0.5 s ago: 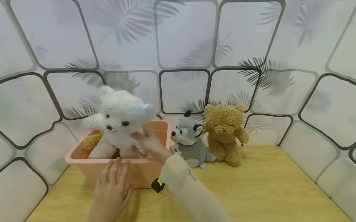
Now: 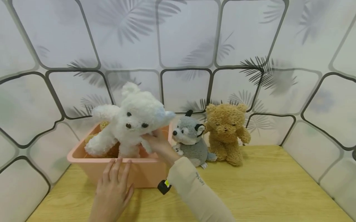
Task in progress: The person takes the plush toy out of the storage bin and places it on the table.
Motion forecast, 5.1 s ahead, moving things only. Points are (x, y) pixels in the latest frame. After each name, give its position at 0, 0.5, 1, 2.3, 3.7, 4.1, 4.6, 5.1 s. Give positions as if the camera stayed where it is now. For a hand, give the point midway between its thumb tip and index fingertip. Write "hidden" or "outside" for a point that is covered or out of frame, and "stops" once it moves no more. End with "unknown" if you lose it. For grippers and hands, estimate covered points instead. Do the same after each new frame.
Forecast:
white teddy bear: (131, 126) (142, 122) (150, 120) (179, 122) (207, 125) (214, 125) (223, 123) (228, 126)
right hand: (141, 125) (157, 127) (157, 127) (182, 128) (204, 133) (211, 132) (220, 131) (226, 132)

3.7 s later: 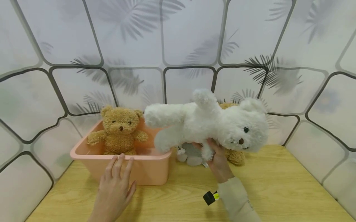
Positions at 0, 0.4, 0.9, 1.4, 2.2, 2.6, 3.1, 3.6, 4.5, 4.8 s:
white teddy bear: (210, 124) (217, 124) (227, 122) (231, 124) (236, 125) (235, 127) (230, 131) (221, 139) (200, 153) (201, 153)
right hand: (207, 132) (214, 130) (223, 130) (229, 131) (237, 131) (238, 132) (237, 136) (228, 141) (207, 151) (208, 153)

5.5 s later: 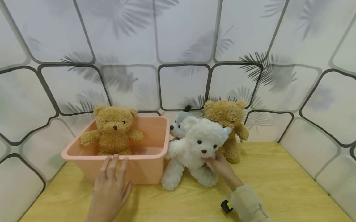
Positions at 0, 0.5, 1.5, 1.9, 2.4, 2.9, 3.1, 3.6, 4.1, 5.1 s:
right hand: (203, 151) (205, 149) (229, 125) (220, 115) (201, 114) (211, 109) (204, 107) (178, 106) (161, 110) (144, 118)

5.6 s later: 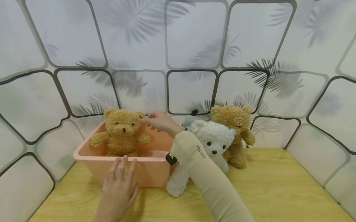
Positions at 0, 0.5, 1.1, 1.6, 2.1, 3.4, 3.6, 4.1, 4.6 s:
brown teddy bear: (122, 135) (122, 135) (122, 135) (122, 135) (125, 135) (121, 117) (126, 115) (136, 113) (147, 113)
right hand: (143, 122) (142, 118) (141, 123) (138, 129) (136, 137) (132, 113) (136, 113) (148, 113) (158, 114)

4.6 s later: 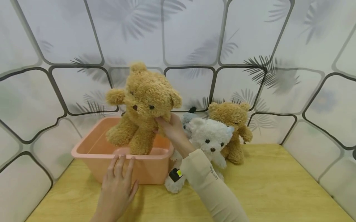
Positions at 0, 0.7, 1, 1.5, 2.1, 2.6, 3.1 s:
brown teddy bear: (145, 111) (159, 108) (166, 109) (177, 111) (187, 115) (193, 121) (203, 128)
right hand: (156, 112) (171, 111) (178, 113) (186, 123) (192, 124) (203, 132) (210, 153)

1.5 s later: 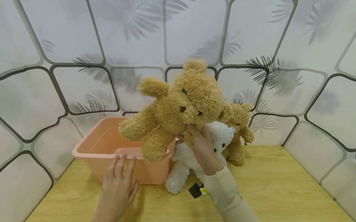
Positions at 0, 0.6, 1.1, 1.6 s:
brown teddy bear: (179, 112) (188, 115) (195, 122) (204, 129)
right hand: (187, 123) (193, 124) (204, 133) (211, 153)

